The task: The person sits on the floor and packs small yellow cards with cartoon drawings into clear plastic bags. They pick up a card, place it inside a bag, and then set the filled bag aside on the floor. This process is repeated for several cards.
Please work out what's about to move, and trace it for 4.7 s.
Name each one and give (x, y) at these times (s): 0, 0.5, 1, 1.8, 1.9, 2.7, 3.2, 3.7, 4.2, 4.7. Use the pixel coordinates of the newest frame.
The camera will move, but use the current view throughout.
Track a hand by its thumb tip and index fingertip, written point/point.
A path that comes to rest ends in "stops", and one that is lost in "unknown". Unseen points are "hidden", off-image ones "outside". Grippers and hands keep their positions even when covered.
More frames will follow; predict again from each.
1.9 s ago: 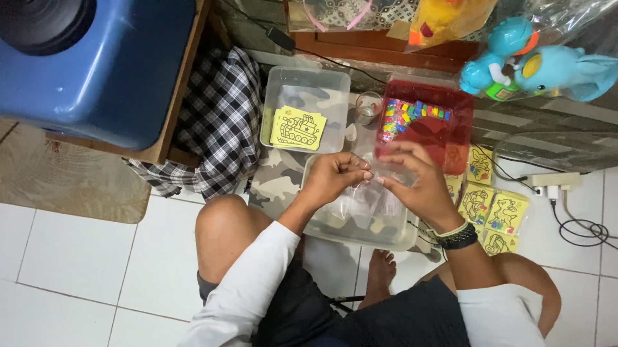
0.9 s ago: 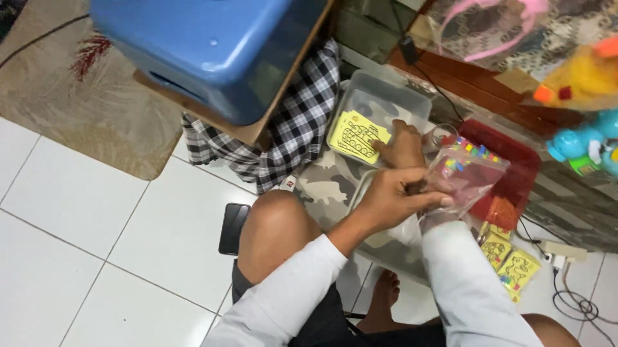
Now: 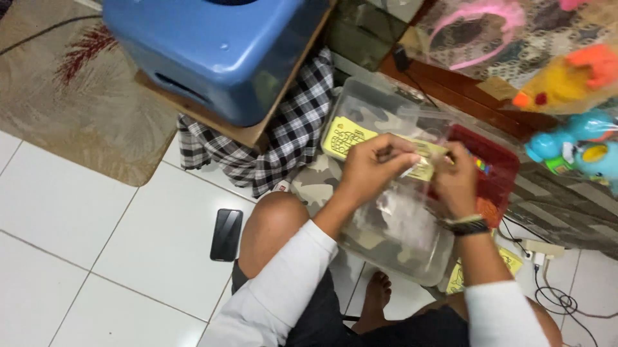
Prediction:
yellow card with tank drawing: (421, 160) (537, 170) (488, 183) (449, 192) (448, 194) (424, 206) (407, 184) (409, 181) (414, 184) (414, 174)
clear plastic bag: (413, 178) (425, 194) (427, 210) (427, 206) (429, 205) (431, 198) (419, 172) (421, 169) (424, 172) (427, 163)
strip of colored sand packets: hidden hidden hidden hidden hidden hidden hidden hidden (432, 175) (452, 170)
left hand: (416, 160)/(412, 147) (425, 183)/(424, 180) (432, 203)/(437, 192) (422, 202)/(425, 194) (424, 203)/(424, 195) (428, 201)/(429, 190) (406, 180)/(407, 175) (406, 177)/(407, 172) (409, 181)/(411, 177) (411, 172)/(411, 168)
right hand: (433, 157)/(438, 148) (556, 181)/(573, 181) (515, 185)/(515, 178) (472, 187)/(482, 182) (471, 188)/(479, 183) (455, 202)/(453, 200) (501, 181)/(500, 178) (434, 180)/(430, 168) (427, 181)/(433, 170) (460, 177)/(456, 168)

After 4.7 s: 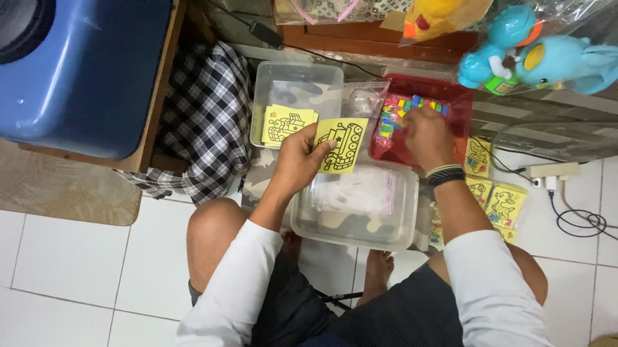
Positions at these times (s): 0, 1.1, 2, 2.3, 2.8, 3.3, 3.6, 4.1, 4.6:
yellow card with tank drawing: (340, 146) (364, 160) (371, 166) (337, 127) (321, 122) stops
clear plastic bag: (345, 131) (376, 151) (380, 160) (342, 118) (325, 108) stops
strip of colored sand packets: (403, 123) (396, 156) (380, 167) (346, 127) (330, 123) stops
left hand: (331, 145)/(331, 141) (356, 162)/(361, 153) (359, 168)/(365, 157) (326, 130)/(328, 122) (312, 126)/(313, 116) stops
right hand: (413, 128)/(406, 120) (404, 157)/(401, 156) (399, 144)/(396, 140) (428, 125)/(424, 116) (364, 131)/(366, 120) (372, 117)/(366, 115) (376, 114)/(377, 109) (376, 105)/(377, 107) (376, 105)/(376, 103)

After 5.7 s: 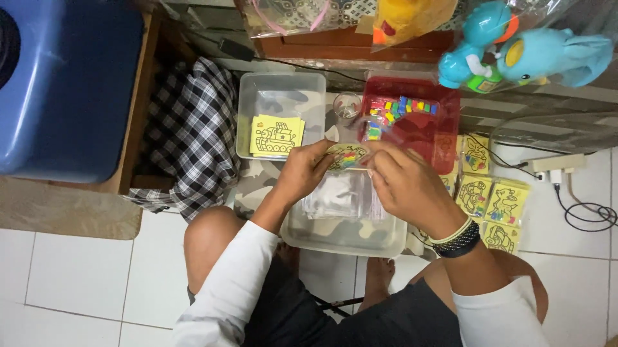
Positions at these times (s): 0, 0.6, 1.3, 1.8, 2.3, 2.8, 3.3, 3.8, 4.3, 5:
yellow card with tank drawing: (346, 156) (348, 157) (353, 172) (358, 175) (353, 169) (351, 169) (350, 171) (355, 168) (350, 165) (348, 163)
clear plastic bag: (351, 152) (352, 154) (357, 167) (364, 168) (355, 164) (354, 164) (352, 164) (361, 155) (355, 154) (348, 163)
strip of colored sand packets: (349, 160) (347, 162) (355, 180) (358, 185) (357, 181) (355, 183) (352, 184) (353, 183) (348, 180) (348, 178)
small thin stick: (361, 169) (382, 144) hidden hidden hidden hidden hidden hidden hidden hidden
left hand: (332, 160)/(339, 150) (334, 160)/(341, 151) (343, 175)/(351, 164) (349, 173)/(351, 170) (355, 172)/(357, 155) (345, 154)/(348, 151) (341, 150)/(342, 136) (350, 162)/(339, 117) (343, 157)/(348, 145) (347, 157)/(350, 144)
right hand: (374, 173)/(375, 172) (395, 147)/(398, 146) (376, 162)/(376, 161) (398, 132)/(387, 136) (372, 169)/(373, 165) (374, 160)/(407, 107) (371, 160)/(368, 163) (378, 140)/(371, 153) (379, 147)/(391, 120) (369, 160)/(370, 145)

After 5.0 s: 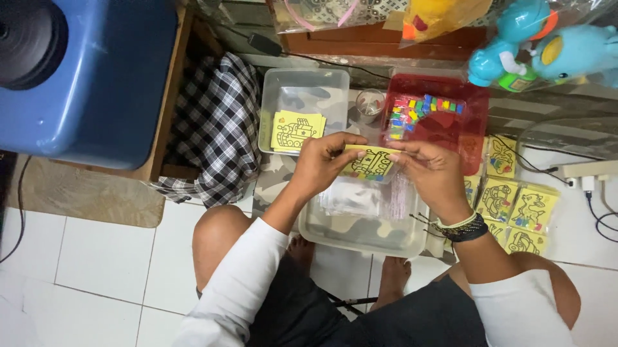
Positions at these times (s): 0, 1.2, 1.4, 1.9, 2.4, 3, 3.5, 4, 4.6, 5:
yellow card with tank drawing: (369, 162) (383, 167) (382, 160) (439, 152) (579, 199) (507, 238) (505, 239) (526, 240) stops
clear plastic bag: (369, 162) (381, 168) (381, 162) (435, 153) (573, 200) (502, 239) (500, 240) (526, 240) stops
strip of colored sand packets: (369, 176) (381, 185) (382, 182) (439, 178) (562, 218) (499, 251) (495, 251) (586, 272) hidden hidden
left hand: (368, 156)/(371, 142) (360, 155)/(361, 151) (361, 149)/(359, 146) (367, 163)/(367, 147) (328, 204)/(341, 177) (331, 209)/(337, 187) (326, 204)/(328, 194) (343, 194)/(346, 184) (350, 190)/(351, 184) (356, 199)/(357, 193)
right hand: (391, 159)/(391, 144) (408, 146)/(409, 142) (404, 153)/(409, 135) (468, 143)/(472, 132) (602, 201)/(610, 196) (523, 234)/(523, 231) (524, 236)/(528, 233) outside (402, 189)/(405, 177) (396, 179)/(395, 172)

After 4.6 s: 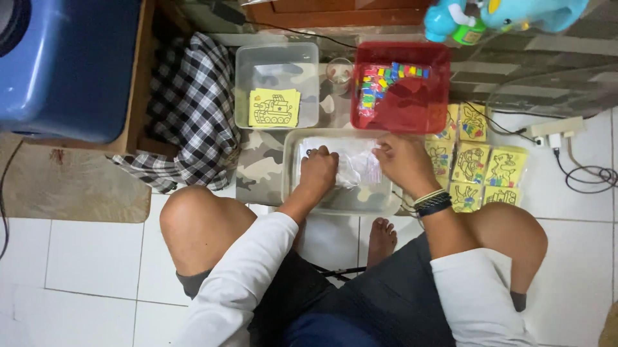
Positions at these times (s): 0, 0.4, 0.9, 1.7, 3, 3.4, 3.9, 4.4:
yellow card with tank drawing: (274, 108) (274, 108) (274, 108) (274, 108) (270, 114) (307, 96) (377, 98) (365, 117)
clear plastic bag: (350, 166) (346, 173) (354, 169) (345, 174) (300, 156) (294, 167) (317, 162) (329, 174)
left hand: (331, 167)/(332, 161) (333, 169)/(333, 164) (344, 166)/(349, 165) (340, 169)/(342, 164) (299, 173)/(300, 168) (297, 154)/(299, 142) (321, 157)/(325, 153) (337, 166)/(340, 160)
right hand: (376, 157)/(379, 147) (369, 147)/(368, 141) (372, 136)/(371, 123) (350, 160)/(352, 159) (291, 115)/(291, 98) (334, 109)/(341, 100) (393, 132)/(426, 61) (381, 136)/(386, 83)

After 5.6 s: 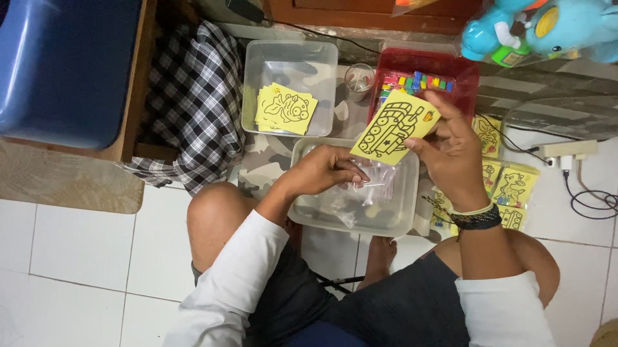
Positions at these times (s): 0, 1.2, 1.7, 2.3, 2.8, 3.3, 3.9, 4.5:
yellow card with tank drawing: (396, 127) (399, 127) (375, 153) (352, 178) (335, 147) (326, 147) (346, 156) (352, 155)
clear plastic bag: (365, 188) (362, 178) (362, 174) (359, 167) (344, 132) (335, 131) (361, 142) (365, 147)
strip of colored sand packets: hidden hidden hidden hidden hidden (389, 111) (414, 146) (381, 162)
left hand: (356, 181)/(369, 164) (360, 169)/(369, 149) (362, 168)/(363, 162) (362, 174)/(365, 160) (325, 152)/(331, 144) (317, 154)/(322, 145) (333, 160)/(336, 153) (342, 161)/(344, 156)
right hand: (405, 141)/(429, 92) (415, 135)/(434, 96) (398, 145)/(400, 132) (382, 165)/(377, 161) (396, 125)/(397, 114) (387, 122)/(392, 112) (407, 151)/(413, 143) (386, 163)/(383, 163)

